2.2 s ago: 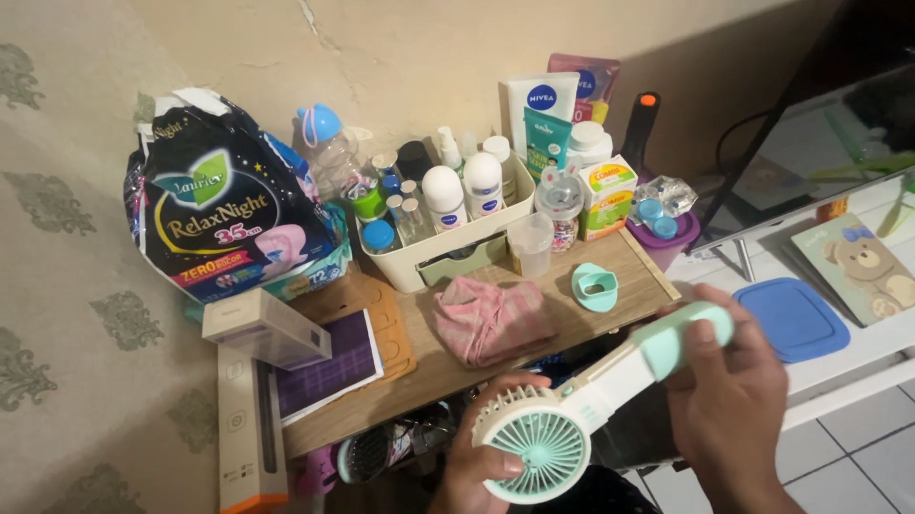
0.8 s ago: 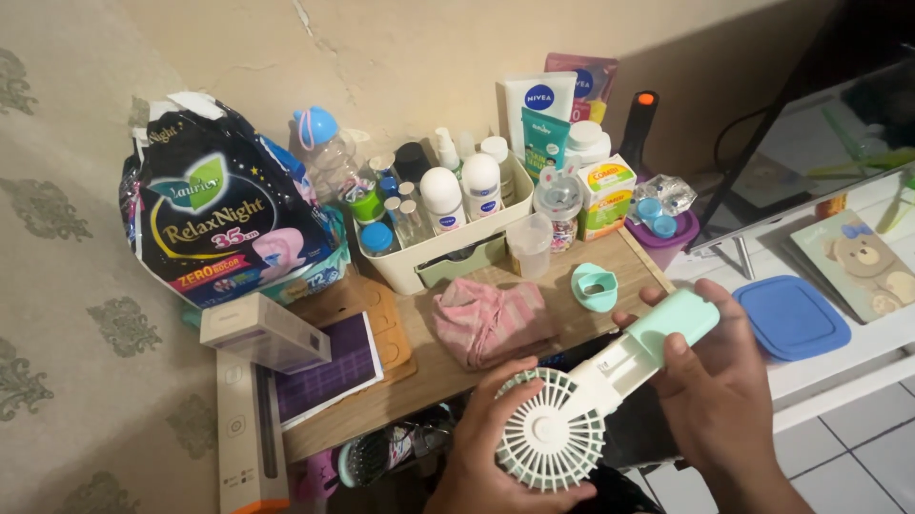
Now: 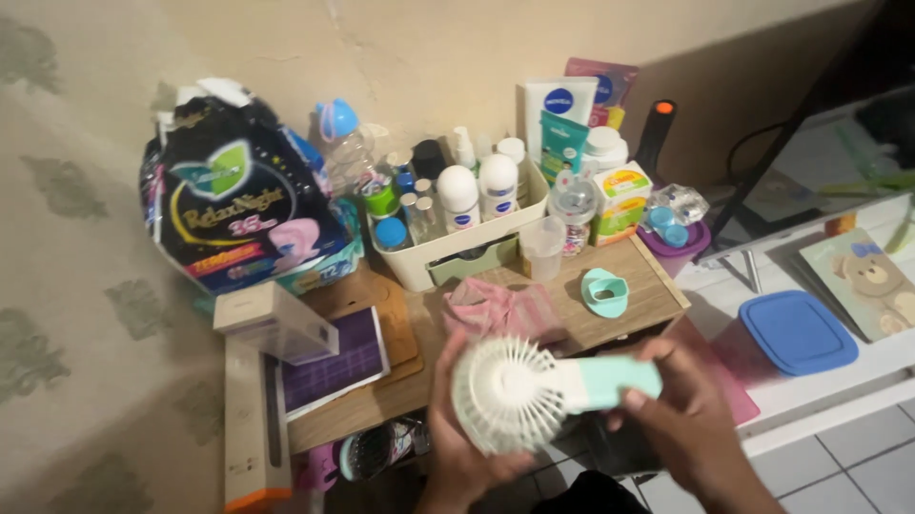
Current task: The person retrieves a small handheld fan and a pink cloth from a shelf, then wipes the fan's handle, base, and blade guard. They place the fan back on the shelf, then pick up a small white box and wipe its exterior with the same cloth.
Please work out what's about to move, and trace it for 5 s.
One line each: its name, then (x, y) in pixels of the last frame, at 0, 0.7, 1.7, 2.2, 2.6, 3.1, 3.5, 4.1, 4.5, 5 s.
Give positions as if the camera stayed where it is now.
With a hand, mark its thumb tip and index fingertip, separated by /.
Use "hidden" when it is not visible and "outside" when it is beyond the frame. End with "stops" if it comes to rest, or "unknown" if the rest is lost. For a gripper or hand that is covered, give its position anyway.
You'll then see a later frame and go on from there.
mint and white handheld fan: (543, 390) (429, 358) (562, 404) (650, 318) (696, 231) (656, 239) (666, 238) (750, 224) (729, 229) (661, 245)
mint green fan stand: (605, 293) (605, 293) (605, 293) (602, 296) (599, 299) (606, 308) (605, 305) (610, 298) (611, 304) (616, 310)
pink striped cloth: (500, 311) hidden (636, 342) (743, 357) (765, 301) (749, 269) (757, 278) (797, 309) (791, 318) (747, 298)
left hand: (523, 457)/(477, 333) (373, 360)/(455, 333) (540, 407)/(571, 387) (648, 364)/(570, 271) (660, 327)/(611, 261) (634, 311)/(601, 283) (643, 312)/(615, 291) (641, 324)/(618, 256) (656, 334)/(614, 274) (675, 331)/(614, 309)
right hand: (622, 397)/(631, 370) (472, 349)/(463, 296) (614, 352)/(619, 320) (700, 345)/(671, 258) (715, 242)/(716, 226) (677, 247)/(663, 214) (690, 251)/(687, 215) (780, 232)/(773, 219) (754, 240)/(755, 225) (674, 255)/(683, 229)

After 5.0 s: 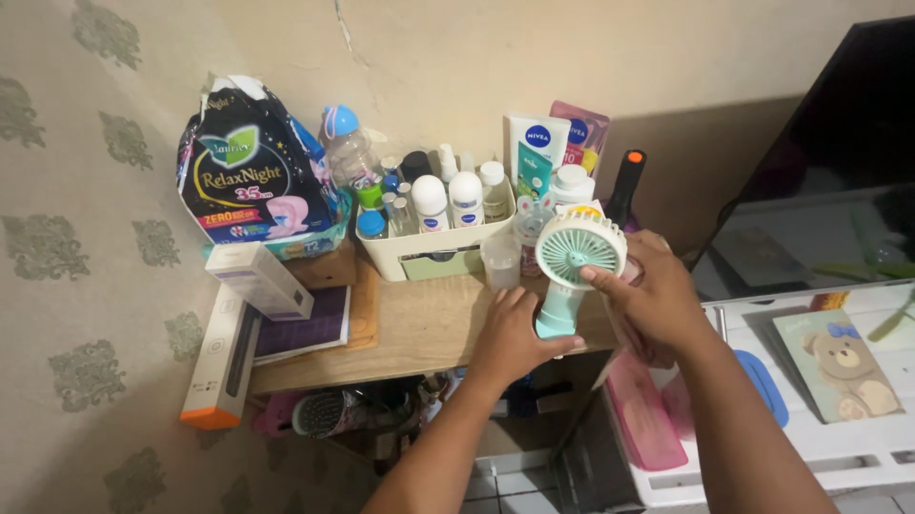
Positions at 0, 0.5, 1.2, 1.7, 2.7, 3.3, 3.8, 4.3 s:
mint and white handheld fan: (576, 266) (564, 270) (568, 270) (568, 269) (568, 268) (559, 284) (512, 447) (513, 435)
mint green fan stand: (556, 327) (552, 330) (561, 338) (561, 336) (561, 334) (562, 357) (517, 482) (522, 466)
pink striped cloth: (632, 321) (627, 330) (631, 334) (631, 332) (632, 333) (658, 418) outside outside
left hand: (578, 345)/(536, 318) (585, 343)/(540, 310) (565, 322)/(542, 305) (565, 321)/(540, 307) (563, 320)/(542, 302) (573, 343)/(545, 334) (520, 470)/(517, 443) (522, 469)/(521, 470)
right hand: (580, 274)/(601, 256) (574, 274)/(590, 254) (576, 273)/(591, 250) (576, 271)/(588, 248) (579, 271)/(589, 247) (640, 367)/(636, 349) (540, 490)/(551, 444) (523, 474)/(522, 471)

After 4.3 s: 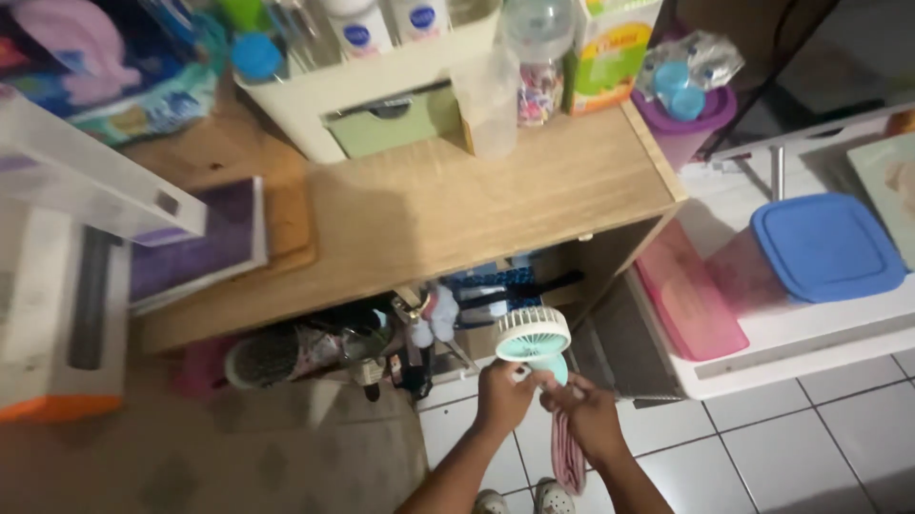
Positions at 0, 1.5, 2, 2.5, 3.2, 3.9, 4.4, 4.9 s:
mint and white handheld fan: (536, 343) (564, 267) (567, 264) stops
mint green fan stand: (550, 376) (566, 295) (568, 287) stops
pink striped cloth: (568, 450) (558, 343) (558, 347) (558, 359) (512, 369) (534, 368) (561, 390) (619, 408)
small white plastic box: hidden hidden (510, 313) (510, 313) (506, 304) (528, 303) (558, 315) (581, 350)
left hand: (548, 377)/(547, 379) (504, 293)/(502, 271) (498, 292)/(499, 273) (491, 308)/(497, 275) (487, 330)/(489, 293) (507, 317)/(494, 282) (532, 327)/(501, 294) (505, 366)/(514, 352)
right hand: (550, 382)/(547, 378) (565, 291)/(555, 315) (581, 310)/(590, 294) (568, 309)/(563, 320) (503, 317)/(501, 329) (534, 307)/(540, 323) (567, 322)/(559, 340) (606, 360)/(593, 386)

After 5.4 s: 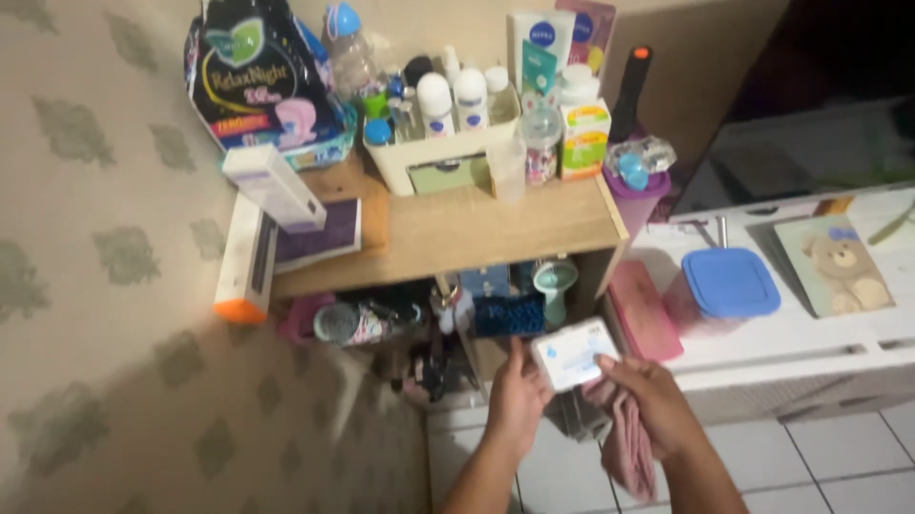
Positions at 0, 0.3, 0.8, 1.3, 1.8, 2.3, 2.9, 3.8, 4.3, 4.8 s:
pink striped cloth: (626, 440) (667, 456) (645, 417) (547, 264) (533, 236) (559, 241) (485, 225) (540, 232) (516, 220) (474, 220)
small white plastic box: (576, 354) (585, 370) (546, 357) (475, 295) (467, 255) (459, 212) (455, 215) (451, 220) (462, 206) (445, 230)
left hand: (515, 338)/(550, 335) (552, 332)/(595, 357) (520, 323)/(560, 347) (484, 262)/(518, 276) (477, 247)/(504, 266) (461, 232)/(465, 190) (461, 239)/(427, 178) (468, 245)/(437, 180) (463, 231)/(448, 199) (462, 234)/(461, 216)
right hand: (601, 358)/(592, 382) (609, 370)/(613, 389) (588, 327)/(574, 326) (439, 294)/(439, 249) (449, 239)/(449, 220) (589, 185)/(561, 186) (445, 235)/(445, 212) (471, 211)/(470, 192) (513, 209)/(518, 211) (464, 228)/(466, 210)

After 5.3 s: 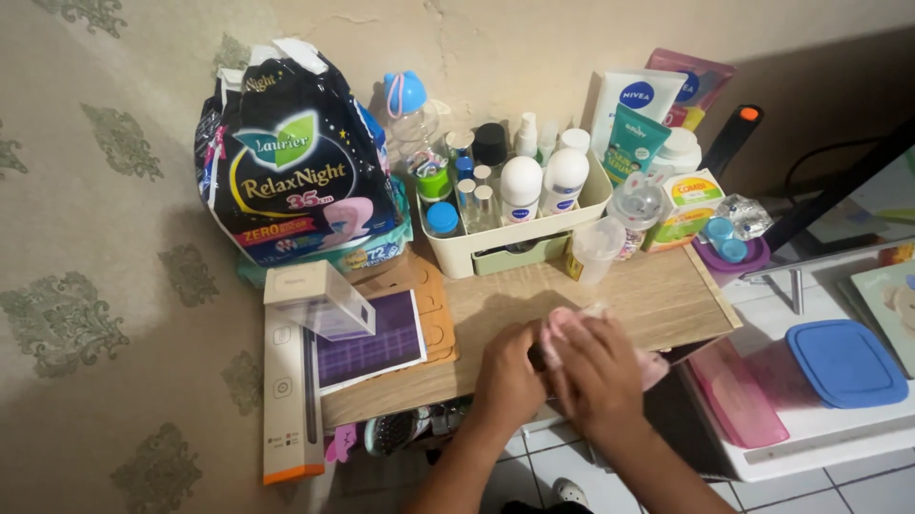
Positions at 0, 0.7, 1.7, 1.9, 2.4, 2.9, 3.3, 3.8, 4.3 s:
pink striped cloth: (579, 340) (595, 327) (599, 319) (598, 318) (602, 315) (613, 311) (618, 322) (594, 318) (600, 304)
small white plastic box: (539, 354) (554, 348) (563, 340) (563, 340) (565, 342) (571, 337) (574, 334) (560, 340) (571, 323)
left hand: (543, 360)/(558, 330) (573, 358)/(559, 326) (576, 360)/(556, 324) (575, 359)/(557, 324) (572, 363)/(556, 325) (568, 362)/(556, 324) (568, 362)/(549, 321) (567, 358)/(556, 309) (585, 341)/(571, 302)
right hand: (557, 360)/(555, 335) (581, 342)/(568, 320) (596, 332)/(586, 308) (597, 330)/(587, 307) (604, 328)/(596, 300) (612, 324)/(609, 294) (624, 322)/(614, 314) (590, 347)/(590, 302) (612, 348)/(591, 299)

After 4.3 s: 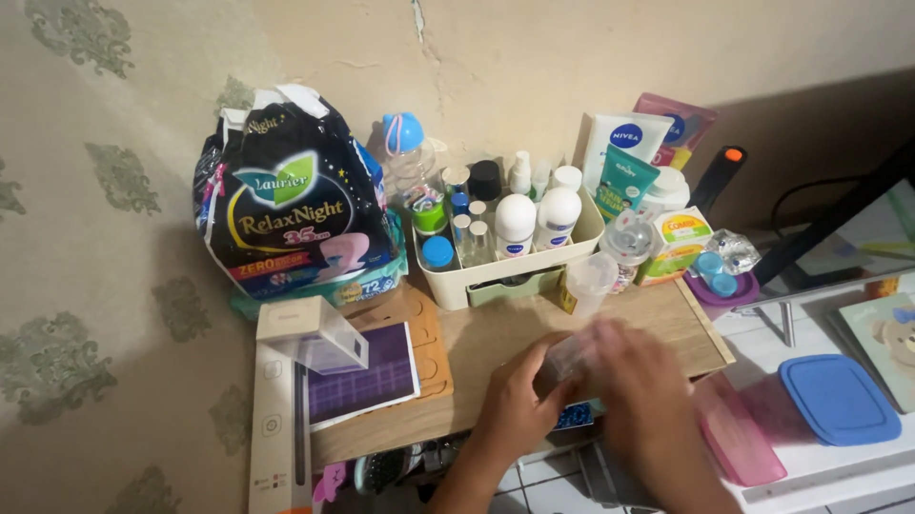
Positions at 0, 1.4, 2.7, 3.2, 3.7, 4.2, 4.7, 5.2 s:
pink striped cloth: (593, 343) hidden (647, 372) (593, 334) (591, 334) (587, 343) (607, 328) (604, 345)
right hand: (606, 386)/(584, 338) (632, 357)/(603, 320) (656, 354)/(662, 310) (600, 370)/(579, 338) (603, 367)/(578, 341) (589, 376)/(571, 347) (620, 392)/(600, 323) (624, 380)/(596, 332)

